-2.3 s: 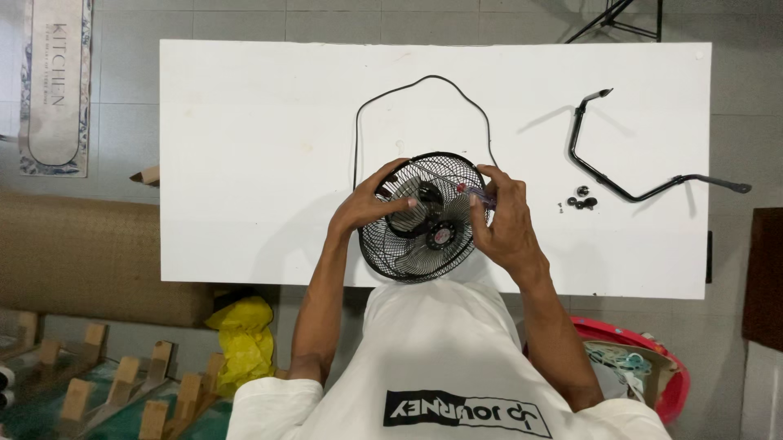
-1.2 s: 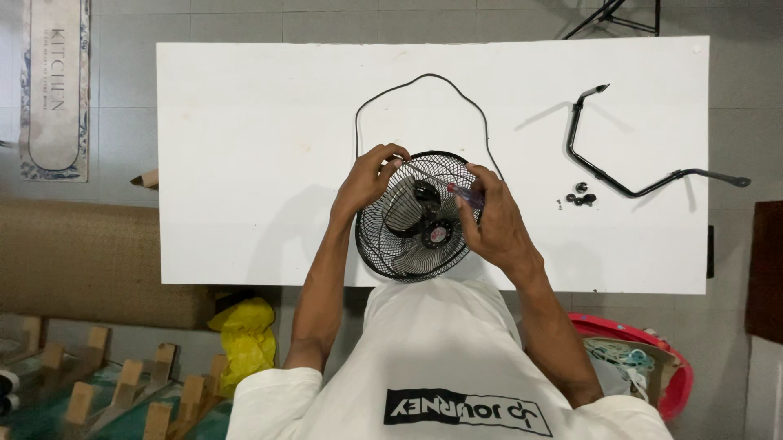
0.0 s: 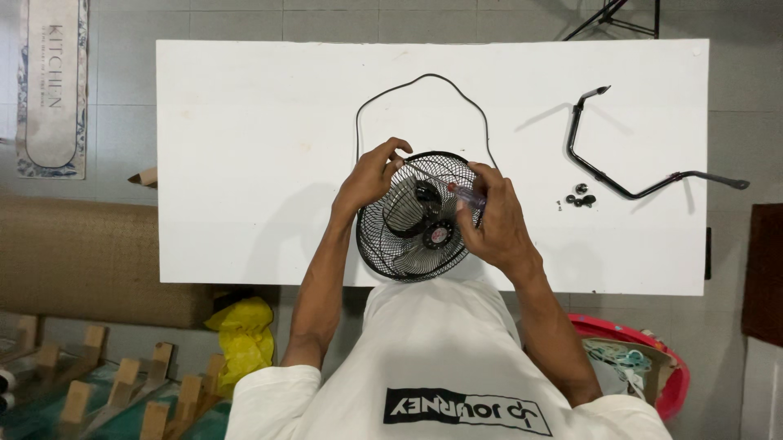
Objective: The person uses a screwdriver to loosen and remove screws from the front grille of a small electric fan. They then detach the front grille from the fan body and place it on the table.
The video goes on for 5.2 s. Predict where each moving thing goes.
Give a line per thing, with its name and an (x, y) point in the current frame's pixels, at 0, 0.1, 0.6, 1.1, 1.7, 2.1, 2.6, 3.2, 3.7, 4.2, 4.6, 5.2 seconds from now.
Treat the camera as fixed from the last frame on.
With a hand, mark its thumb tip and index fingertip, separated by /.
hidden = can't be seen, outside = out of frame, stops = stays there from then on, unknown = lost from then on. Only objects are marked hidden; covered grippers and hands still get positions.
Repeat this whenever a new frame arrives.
right hand: (461, 200)/(474, 163) (455, 203)/(472, 164) (465, 190)/(473, 169) (460, 203)/(453, 183) (464, 194)/(472, 162) (452, 197)/(464, 175) (465, 193)/(471, 165) (450, 200)/(463, 176) (460, 197)/(466, 173) (461, 191)/(473, 170) (464, 194)/(473, 166) (467, 195)/(468, 175)

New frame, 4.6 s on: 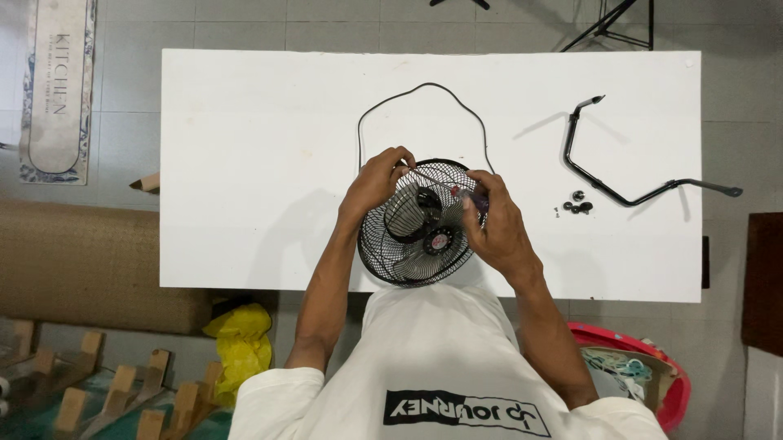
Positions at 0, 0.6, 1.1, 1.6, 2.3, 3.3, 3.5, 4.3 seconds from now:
purple-handled screwdriver: (449, 188) (448, 188) (482, 156) (483, 183) (476, 189) (483, 175) stops
left hand: (408, 170)/(410, 167) (410, 169)/(410, 167) (407, 165)/(406, 164) (405, 165)/(404, 162) (398, 164)/(394, 165) (396, 160)/(393, 169) stops
right hand: (465, 200)/(474, 172) (468, 200)/(469, 181) (510, 182)/(506, 167) (496, 198)/(498, 187) (483, 216)/(485, 200) (401, 179)/(406, 167) (398, 177)/(402, 166) (426, 180)/(430, 179)

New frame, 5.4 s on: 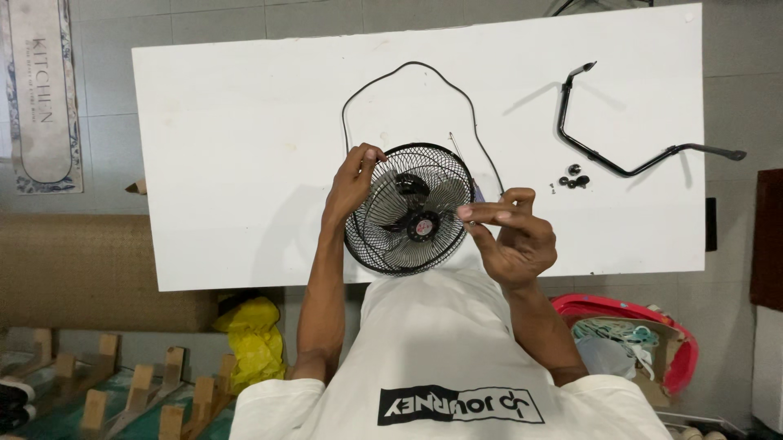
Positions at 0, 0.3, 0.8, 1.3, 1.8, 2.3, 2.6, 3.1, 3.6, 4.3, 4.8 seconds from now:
small black electric fan: (409, 208) (409, 207) (408, 207) (408, 207) (409, 206) (411, 208) (411, 209) (411, 208) (410, 209) (406, 210) (420, 191)
small silver screw: (462, 221) (492, 178) (487, 193) (480, 216) (483, 214) (513, 185) (526, 196) (543, 191) stops
left hand: (372, 148)/(381, 161) (373, 148)/(382, 160) (372, 148)/(381, 161) (372, 147)/(380, 159) (369, 145)/(380, 160) (392, 171)/(372, 151) (398, 177)/(372, 154) (397, 178)/(374, 157) (394, 178)/(365, 154) (393, 181)/(367, 161) (387, 178)/(362, 152)
right hand: (472, 223)/(501, 216) (503, 181)/(501, 166) (518, 167)/(463, 154) (516, 181)/(445, 179) (500, 193)/(448, 181) (519, 186)/(509, 179) (531, 192)/(524, 189) (545, 192)/(543, 186) (542, 187)/(543, 183) (461, 212)/(457, 207) (476, 181)/(483, 168)

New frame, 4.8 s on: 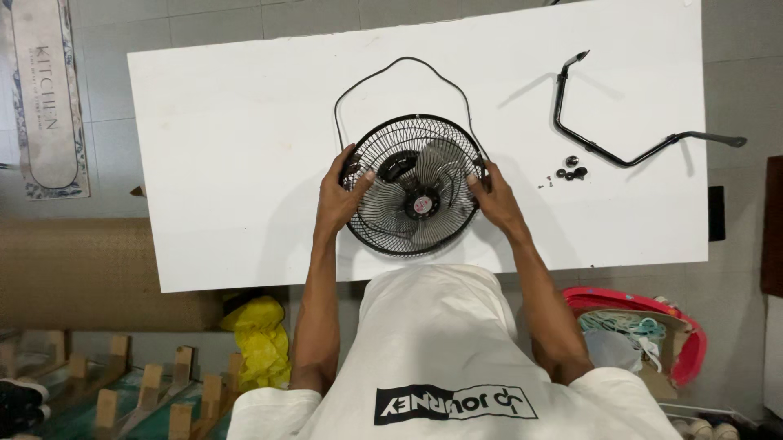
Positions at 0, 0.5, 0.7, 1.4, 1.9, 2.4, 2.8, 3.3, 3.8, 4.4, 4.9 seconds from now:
small black electric fan: (412, 186) (417, 190) (415, 198) (412, 202) (408, 204) (410, 203) (411, 205) (414, 209) (416, 212) (410, 210) (407, 212)
purple-handled screwdriver: (463, 164) (463, 164) (463, 164) (463, 164) (463, 164) (463, 164) (492, 171) (469, 216) (456, 211) (449, 208) (447, 205)
left hand: (378, 173)/(354, 147) (372, 199)/(350, 177) (370, 215)/(349, 192) (372, 203)/(342, 169) (383, 204)/(364, 158) (387, 200)/(369, 158) (390, 203)/(370, 158) (402, 207)/(382, 160) (412, 213)/(389, 162) (405, 205)/(373, 164) (401, 207)/(379, 161)
right hand: (468, 175)/(477, 162) (461, 170)/(478, 144) (455, 179)/(473, 151) (446, 183)/(466, 150) (456, 168)/(461, 152) (481, 191)/(480, 189) (490, 200)/(496, 196) (486, 237)/(483, 225) (479, 230)/(475, 212) (472, 227)/(469, 209) (468, 221)/(465, 203)

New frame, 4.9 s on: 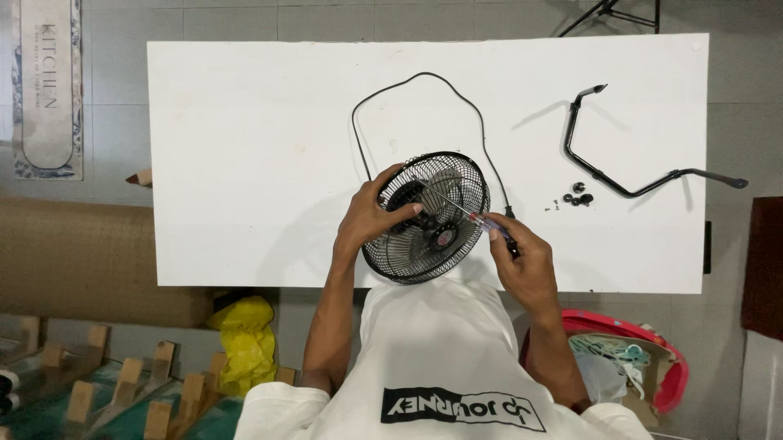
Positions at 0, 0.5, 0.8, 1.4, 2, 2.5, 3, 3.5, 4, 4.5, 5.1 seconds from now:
purple-handled screwdriver: (467, 214) (459, 204) (458, 203) (463, 206) (463, 200) (467, 192) stops
left hand: (421, 212)/(400, 167) (422, 214)/(403, 169) (422, 213)/(402, 169) (426, 216)/(407, 169) (426, 215)/(410, 167) (430, 218)/(417, 165) (430, 217)/(417, 163) (427, 215)/(424, 165) stops
right hand: (491, 230)/(488, 213) (481, 220)/(478, 204) (481, 222)/(478, 204) (491, 220)/(480, 207) (500, 211)/(482, 207) (491, 196)/(471, 199) (482, 217)/(470, 197) (485, 218)/(465, 197) (484, 214)/(465, 196) (482, 221)/(462, 194) (507, 210)/(475, 191)

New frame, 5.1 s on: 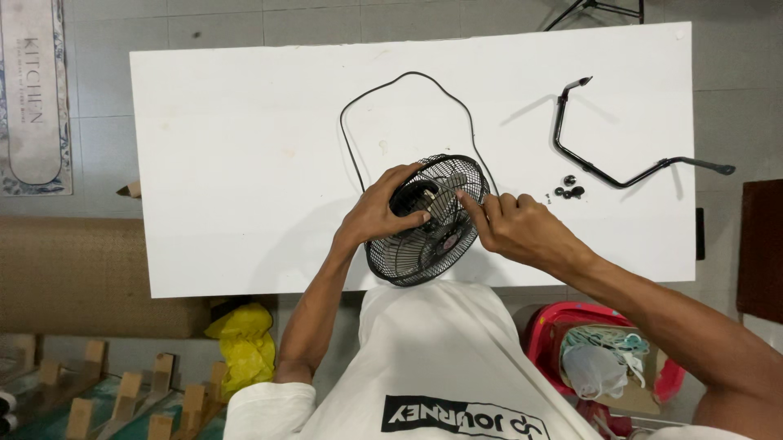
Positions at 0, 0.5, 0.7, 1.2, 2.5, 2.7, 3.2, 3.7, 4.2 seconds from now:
purple-handled screwdriver: (459, 196) (472, 221) (471, 211) (469, 209) (471, 211) (470, 211) (464, 209) stops
right hand: (500, 210)/(468, 191) (478, 231)/(471, 221) (482, 213)/(487, 197) (490, 204)/(496, 202) (502, 213)/(501, 206) (492, 202)/(493, 228) (476, 211)/(489, 219) (465, 227)/(468, 208) (481, 213)/(461, 221)

